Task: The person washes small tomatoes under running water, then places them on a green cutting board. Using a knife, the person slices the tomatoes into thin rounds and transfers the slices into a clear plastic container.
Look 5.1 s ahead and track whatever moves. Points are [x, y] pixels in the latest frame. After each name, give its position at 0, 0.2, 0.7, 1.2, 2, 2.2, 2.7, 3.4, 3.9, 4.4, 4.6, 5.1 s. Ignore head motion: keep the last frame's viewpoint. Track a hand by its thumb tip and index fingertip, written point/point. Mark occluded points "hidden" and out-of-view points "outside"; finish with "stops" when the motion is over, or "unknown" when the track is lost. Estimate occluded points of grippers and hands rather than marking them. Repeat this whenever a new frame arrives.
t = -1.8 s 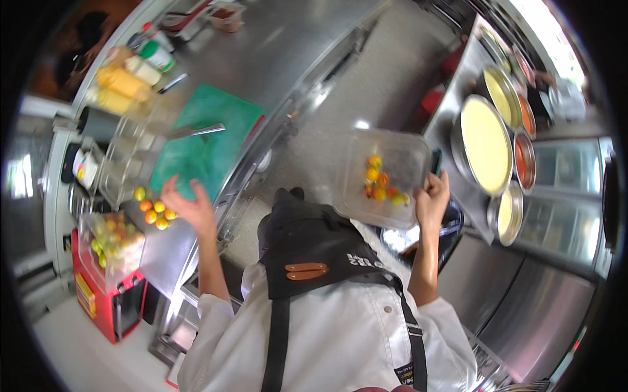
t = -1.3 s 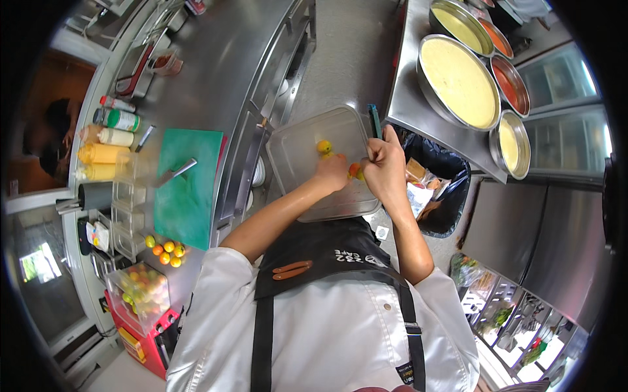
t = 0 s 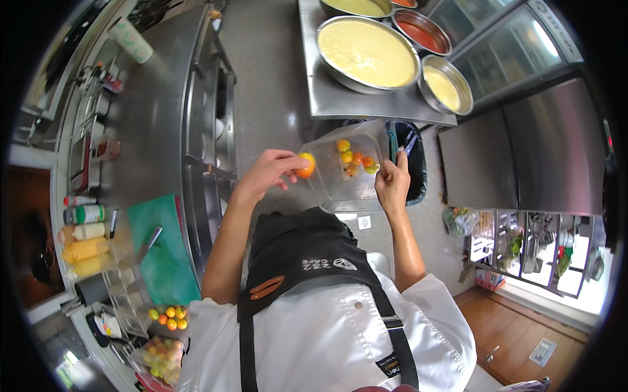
large clear plastic container: [348, 167] [383, 161] [438, 144] [444, 145] [443, 272] [425, 338] [417, 364] [423, 353] stops
teal container lid: [392, 143] [425, 164] [458, 170] [463, 170] [448, 309] [433, 326] [404, 354] [408, 374] stops
small orange tomato: [304, 165] [299, 167] [279, 197] [287, 200] [320, 176] [327, 180] [400, 251] [423, 342] [399, 369] [398, 358] [397, 355] [409, 349]
left hand: [306, 163]/[304, 168] [299, 165]/[299, 170] [281, 198]/[277, 201] [290, 199]/[285, 201] [323, 175]/[321, 177] [333, 177]/[328, 179] [406, 251]/[400, 249] [424, 345]/[421, 342] [401, 374]/[394, 373] [390, 363]/[386, 362] [394, 363]/[393, 361] [409, 356]/[408, 354]
right hand: [383, 171]/[388, 173] [402, 187]/[404, 186] [425, 183]/[427, 180] [431, 181]/[434, 177] [426, 298]/[423, 306] [398, 349]/[397, 353] [393, 361]/[392, 363] [388, 388]/outside [413, 387]/[407, 383] [401, 374]/[398, 376] [335, 377]/[332, 380] [180, 310]/[170, 303]

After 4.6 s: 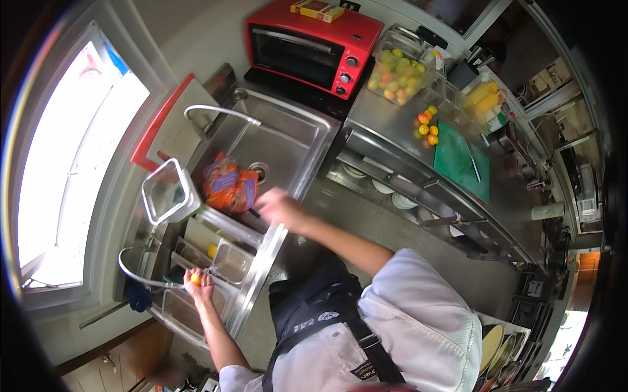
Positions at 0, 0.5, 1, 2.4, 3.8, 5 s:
small orange tomato: [196, 279] [196, 298] [206, 281] [192, 278] [214, 275] [211, 287]
handful of yellow-orange tomatoes: [430, 133] [420, 127] [405, 138] [195, 264] [198, 273] [198, 273]
left hand: [185, 268]/[191, 270] [185, 291]/[190, 293] [199, 276]/[194, 271] [198, 280]/[194, 282] [192, 271]/[199, 260] [183, 276]/[201, 273]
right hand: [263, 211]/[258, 204] [418, 131]/[427, 130] [395, 134]/[397, 138] [188, 259]/[193, 262] [201, 278]/[199, 269] [188, 258]/[193, 269]

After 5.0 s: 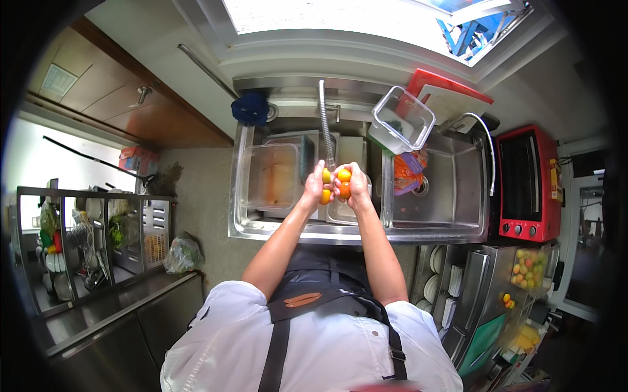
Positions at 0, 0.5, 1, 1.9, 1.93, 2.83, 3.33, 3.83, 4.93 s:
handful of yellow-orange tomatoes: [343, 181] [351, 179] [333, 173] [300, 201] [301, 200] [454, 280] [499, 303] [505, 306] [505, 306]
handful of orange and green tomatoes: [508, 301] [508, 301] [508, 301] [508, 301] [508, 301] [502, 295] [473, 330] [484, 320] [333, 191]
left hand: [320, 161]/[335, 180] [323, 166]/[339, 176] [322, 162]/[343, 164] [313, 184]/[309, 185] [314, 187]/[308, 187] [401, 210]/[406, 202] [491, 307]/[497, 307] [496, 300]/[496, 295] [323, 161]/[331, 172]
right hand: [346, 162]/[336, 171] [353, 161]/[346, 172] [332, 174]/[336, 166] [468, 271]/[471, 268] [478, 279]/[481, 277] [502, 292]/[503, 293] [478, 328]/[479, 325] [488, 316]/[489, 313] [330, 184]/[327, 186]

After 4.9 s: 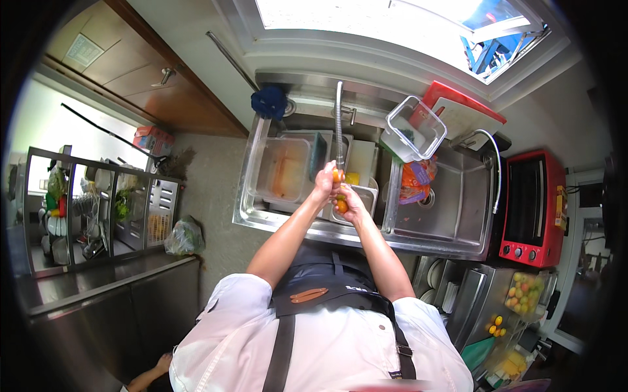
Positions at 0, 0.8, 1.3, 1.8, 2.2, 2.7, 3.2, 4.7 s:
left hand: [334, 161]/[340, 172] [336, 168]/[334, 177] [329, 165]/[340, 174] [328, 168]/[340, 173] [335, 167]/[346, 172] [338, 170]/[347, 175] [342, 181]/[342, 183] [388, 198]/[384, 195]
right hand: [338, 184]/[335, 186] [338, 170]/[335, 180] [354, 165]/[348, 168] [340, 165]/[341, 176] [346, 166]/[347, 171] [350, 137]/[354, 134] [350, 136]/[351, 137] [425, 236]/[427, 227]

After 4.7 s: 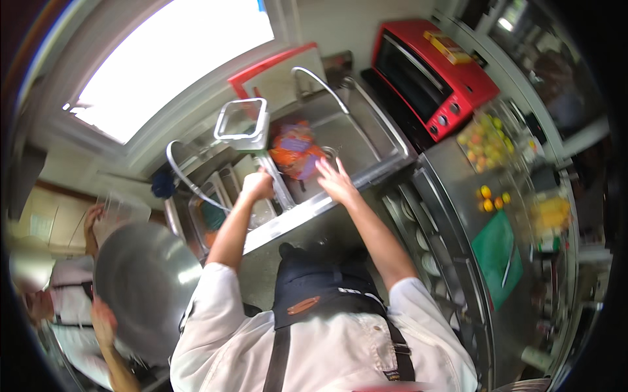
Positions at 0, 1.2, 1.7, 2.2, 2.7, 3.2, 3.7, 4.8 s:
handful of orange and green tomatoes: hidden hidden [287, 178] [290, 168] [329, 198] [409, 307] [462, 214] [501, 192]
left hand: [273, 184]/[271, 184] [295, 178]/[291, 172] [294, 185]/[293, 183] [299, 175]/[298, 177] [313, 225]/[338, 295] [343, 182]/[325, 192] [462, 232]/[454, 225] [463, 203]/[463, 196]
right hand: [324, 186]/[321, 178] [347, 188]/[336, 180] [327, 198]/[320, 190] [362, 243]/[360, 239] [372, 319]/[369, 317] [381, 297]/[379, 295] [429, 272]/[429, 268] [498, 207]/[500, 199]

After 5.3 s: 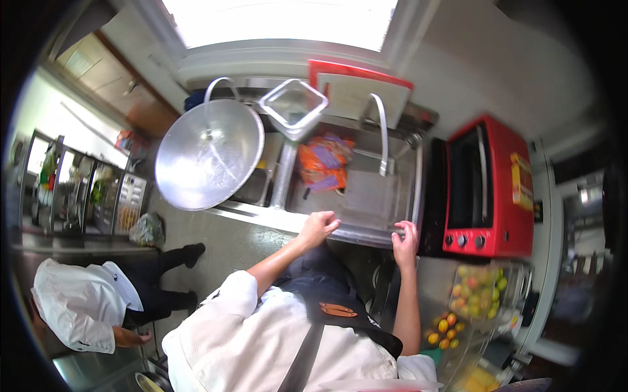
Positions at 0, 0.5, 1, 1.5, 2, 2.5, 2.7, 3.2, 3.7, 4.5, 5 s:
small yellow-orange tomato: hidden hidden hidden hidden [444, 341] [444, 338] [444, 334] [412, 375] stops
kitchen knife: [410, 390] [410, 390] [410, 390] [410, 390] [410, 390] [415, 381] [410, 386] [402, 387] [404, 386] [405, 379] outside
left hand: [340, 222]/[330, 225] [294, 217]/[289, 217] [301, 218]/[296, 218] [331, 199]/[331, 195] [398, 271]/[405, 269] [436, 335]/[440, 341] [437, 331]/[443, 336] [405, 372]/[414, 375] stops
right hand: [395, 237]/[399, 228] [385, 200]/[392, 198] [378, 220]/[378, 216] [384, 253]/[382, 253] [381, 345]/[381, 346] [396, 385]/[401, 386] [395, 389]/[397, 390] [388, 386]/[387, 387] [393, 379]/[395, 382] [389, 375]/[389, 378] [383, 389]/[381, 391]

